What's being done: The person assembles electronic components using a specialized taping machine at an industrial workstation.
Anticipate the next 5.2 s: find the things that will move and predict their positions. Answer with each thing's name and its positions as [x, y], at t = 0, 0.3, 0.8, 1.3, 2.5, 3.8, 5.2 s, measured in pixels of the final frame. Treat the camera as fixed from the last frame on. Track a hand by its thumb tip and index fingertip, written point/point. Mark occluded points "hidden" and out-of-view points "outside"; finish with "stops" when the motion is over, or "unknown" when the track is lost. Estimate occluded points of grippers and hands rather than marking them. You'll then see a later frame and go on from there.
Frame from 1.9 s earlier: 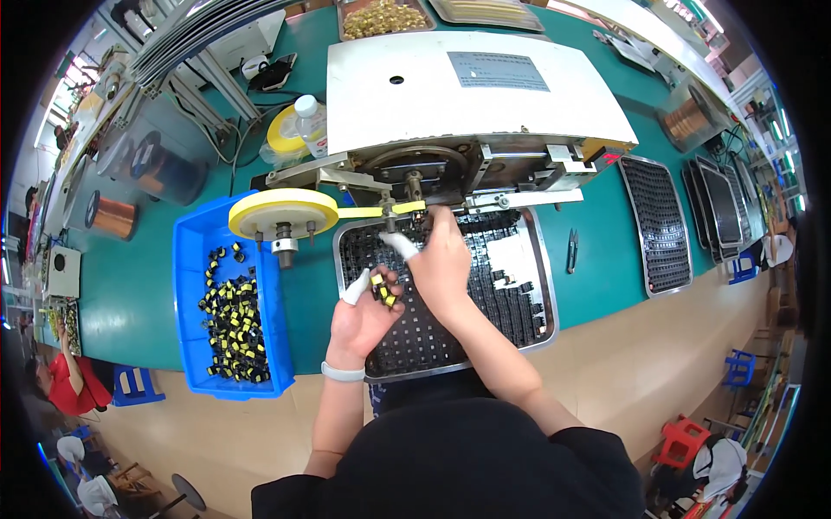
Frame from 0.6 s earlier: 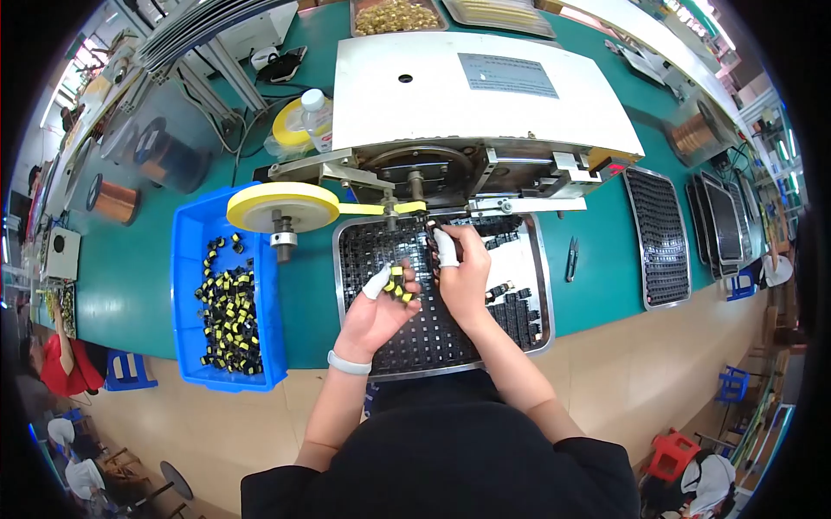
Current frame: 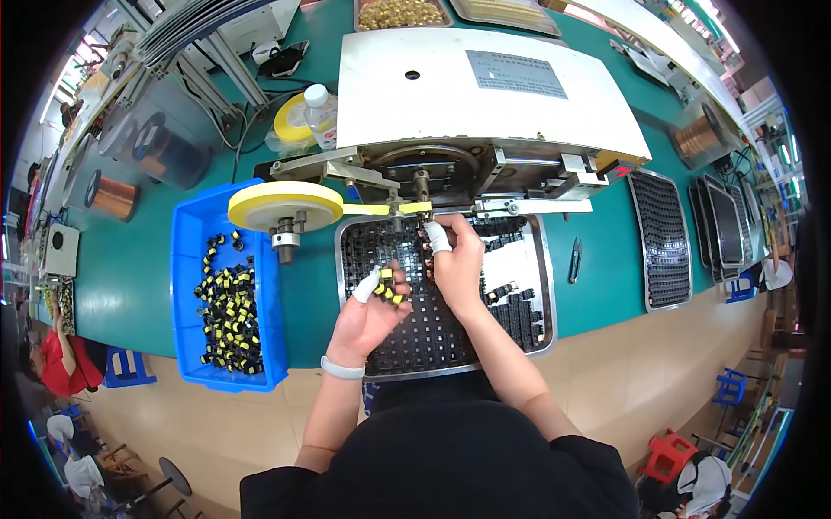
bunch of yellow-taped components: [388, 288] [386, 280] [415, 248] [404, 270] [391, 277] [378, 289] [375, 288]
bunch of black copper-wound coils: [428, 252] [440, 262] [468, 269] [456, 262] [443, 265] [425, 247] [428, 229]
left hand: [374, 271]/[394, 265] [370, 263]/[391, 255] [395, 226]/[419, 220] [390, 250]/[411, 250] [372, 245]/[394, 252] [362, 270]/[378, 262] [358, 265]/[375, 267]
right hand: [435, 232]/[434, 225] [434, 237]/[422, 234] [471, 247]/[459, 247] [450, 249]/[448, 236] [443, 261]/[437, 250] [420, 225]/[426, 225] [428, 237]/[432, 225]

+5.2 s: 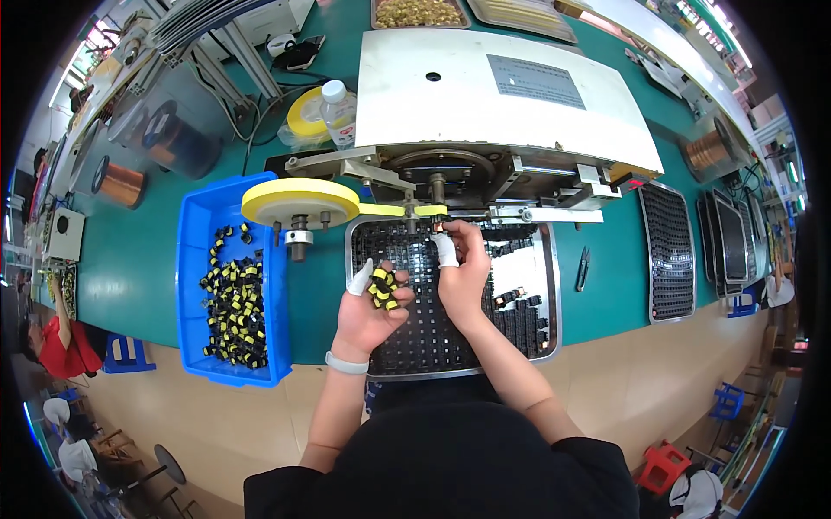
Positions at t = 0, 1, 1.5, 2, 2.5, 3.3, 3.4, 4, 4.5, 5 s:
bunch of yellow-taped components: [383, 288] [421, 254] [404, 284] [382, 291] [385, 283] [425, 261] [421, 277] [382, 291] [411, 259] [433, 257]
bunch of black copper-wound coils: [439, 231] [465, 269] [456, 246] [437, 225] hidden hidden hidden hidden hidden hidden
left hand: [367, 264]/[384, 268] [409, 225]/[435, 223] [395, 263]/[416, 251] [368, 271]/[391, 258] [374, 255]/[385, 256] [420, 238]/[442, 235] [414, 252]/[436, 250] [365, 262]/[386, 259] [403, 235]/[420, 224] [424, 230]/[448, 232]
right hand: [439, 239]/[444, 228] [466, 275]/[462, 269] [464, 247]/[463, 237] [439, 234]/[444, 228] [442, 271]/[445, 252] [453, 243]/[466, 236] [444, 241]/[457, 235] [428, 231]/[446, 220] [493, 264]/[498, 263] [495, 264]/[497, 255]

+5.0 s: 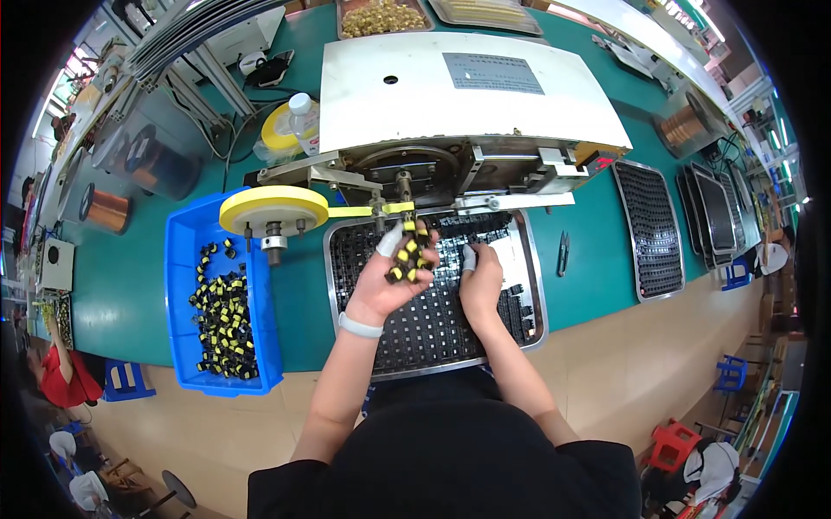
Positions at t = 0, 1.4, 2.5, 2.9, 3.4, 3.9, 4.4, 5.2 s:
bunch of yellow-taped components: hidden hidden [376, 275] [384, 277] [403, 256] [372, 276] [359, 285] [405, 242]
bunch of black copper-wound coils: [473, 247] [435, 257] [422, 237] [432, 251] [456, 265] [438, 251] [412, 230] [454, 263]
left hand: [398, 229]/[422, 228] [288, 295]/[299, 279] [361, 276]/[374, 261] [369, 277]/[381, 264] [387, 233]/[410, 230] [358, 269]/[378, 261] [343, 280]/[363, 271] [388, 224]/[410, 217]
right hand: [474, 258]/[475, 248] [438, 241]/[421, 242] [413, 231]/[417, 220] [425, 250]/[420, 234] [437, 263]/[447, 264] [417, 253]/[439, 245] [396, 222]/[418, 219] [443, 271]/[452, 258]

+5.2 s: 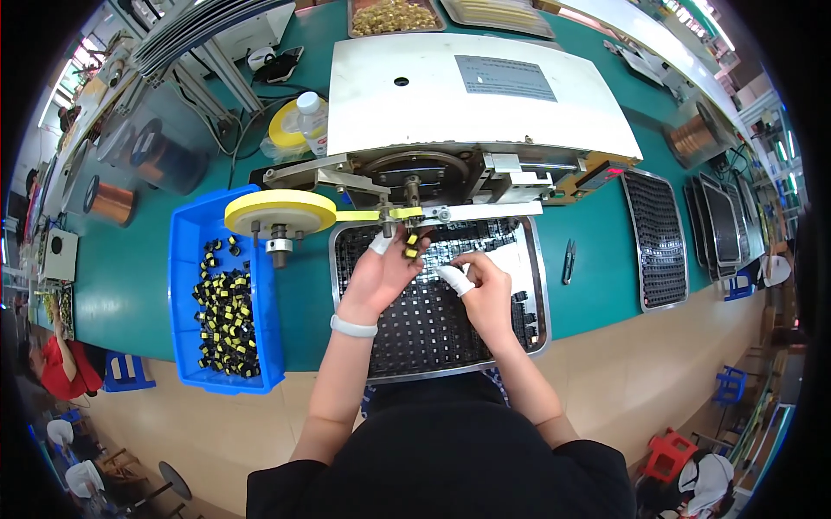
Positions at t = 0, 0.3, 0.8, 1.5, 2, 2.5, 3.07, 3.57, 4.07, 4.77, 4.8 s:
bunch of yellow-taped components: [412, 245] [409, 260] [359, 288] [392, 262] [413, 257] [375, 291] [370, 289] [399, 257] [417, 268] [379, 303] [380, 304]
bunch of black copper-wound coils: [460, 269] [453, 255] [416, 232] hidden hidden hidden hidden hidden hidden hidden hidden
bunch of black copper-wound coils: hidden hidden hidden hidden [459, 257] [419, 241] [418, 243] [470, 286] [459, 262] [432, 234] [432, 234]
left hand: [394, 227]/[417, 221] [391, 240]/[411, 243] [339, 271]/[358, 275] [378, 234]/[403, 232] [403, 240]/[425, 237] [364, 275]/[385, 269] [356, 273]/[378, 264] [385, 236]/[409, 233] [402, 247]/[422, 250] [368, 284]/[381, 286] [367, 283]/[381, 286]
right hand: [449, 276]/[458, 264] [445, 263]/[456, 252] [416, 236]/[421, 231] [467, 273]/[471, 260] [468, 263]/[470, 257] [430, 247]/[429, 237] [426, 237]/[423, 226] [478, 268]/[463, 264] [457, 256]/[458, 244] [418, 234]/[422, 222] [416, 235]/[423, 221]

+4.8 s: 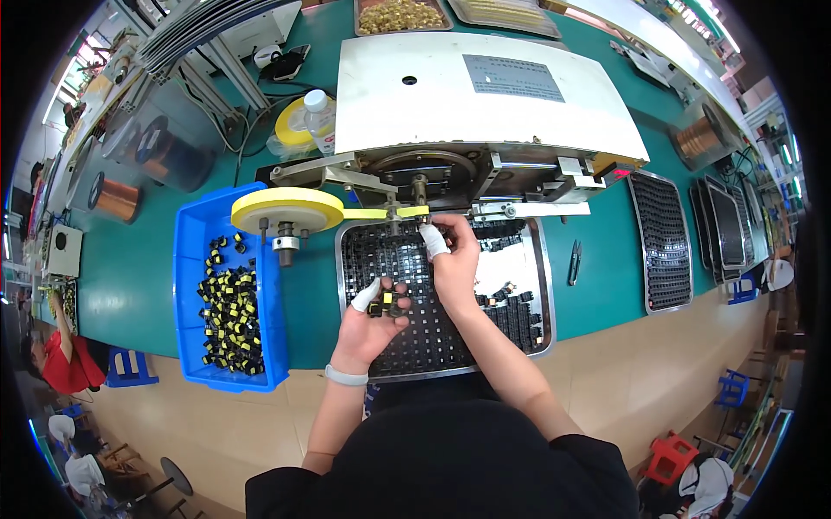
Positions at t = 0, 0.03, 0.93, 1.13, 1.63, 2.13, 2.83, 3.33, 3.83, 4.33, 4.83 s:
bunch of yellow-taped components: [386, 302] [386, 303] [423, 240] [411, 268] [371, 292] [372, 290] [412, 256] [402, 284] [377, 297] [381, 298] [407, 255]
bunch of black copper-wound coils: [439, 234] [439, 234] [466, 268] [464, 266] [433, 252] [423, 240] [454, 274] [451, 247] [422, 229] hidden hidden
left hand: [374, 283]/[387, 285] [374, 282]/[387, 285] [408, 220]/[431, 219] [398, 244]/[419, 249] [359, 274]/[379, 272] [358, 272]/[378, 271] [401, 232]/[423, 229] [388, 267]/[409, 263] [362, 286]/[380, 268] [354, 269]/[375, 272] [395, 224]/[418, 219]
right hand: [425, 233]/[429, 222] [423, 234]/[430, 221] [463, 272]/[466, 260] [461, 264]/[466, 251] [438, 236]/[436, 226] [427, 233]/[430, 227] [461, 275]/[453, 259] [446, 256]/[453, 242] [418, 240]/[427, 230] [464, 264]/[471, 253] [477, 279]/[476, 270]

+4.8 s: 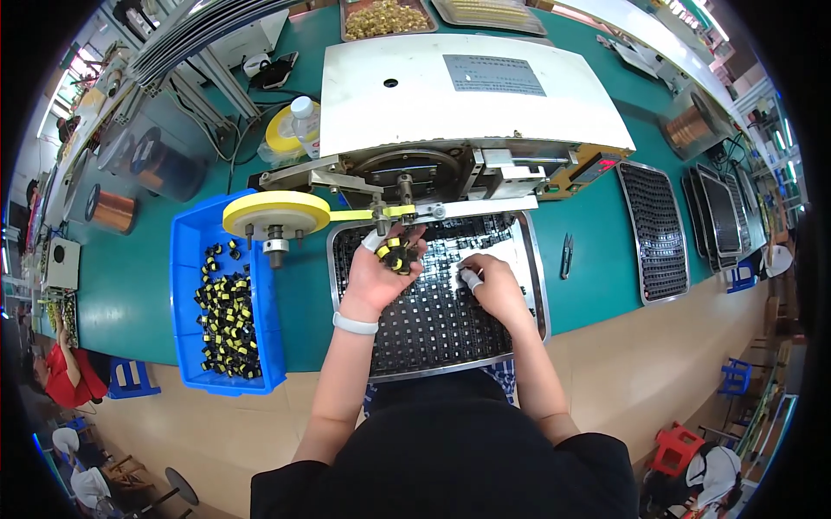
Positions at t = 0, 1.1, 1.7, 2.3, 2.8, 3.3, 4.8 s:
bunch of yellow-taped components: [396, 254] [372, 297] [341, 317] [337, 343] [346, 338] [388, 268] [379, 259]
left hand: [383, 224]/[406, 218] [363, 276]/[377, 270] [325, 291]/[341, 295] [318, 320]/[332, 324] [327, 316]/[339, 317] [381, 239]/[401, 230] [366, 232]/[383, 227]
right hand: [468, 276]/[466, 266] [422, 236]/[417, 217] [462, 265]/[456, 249] [459, 272]/[461, 258] [463, 277]/[462, 266] [473, 274]/[470, 261] [495, 254]/[501, 229]

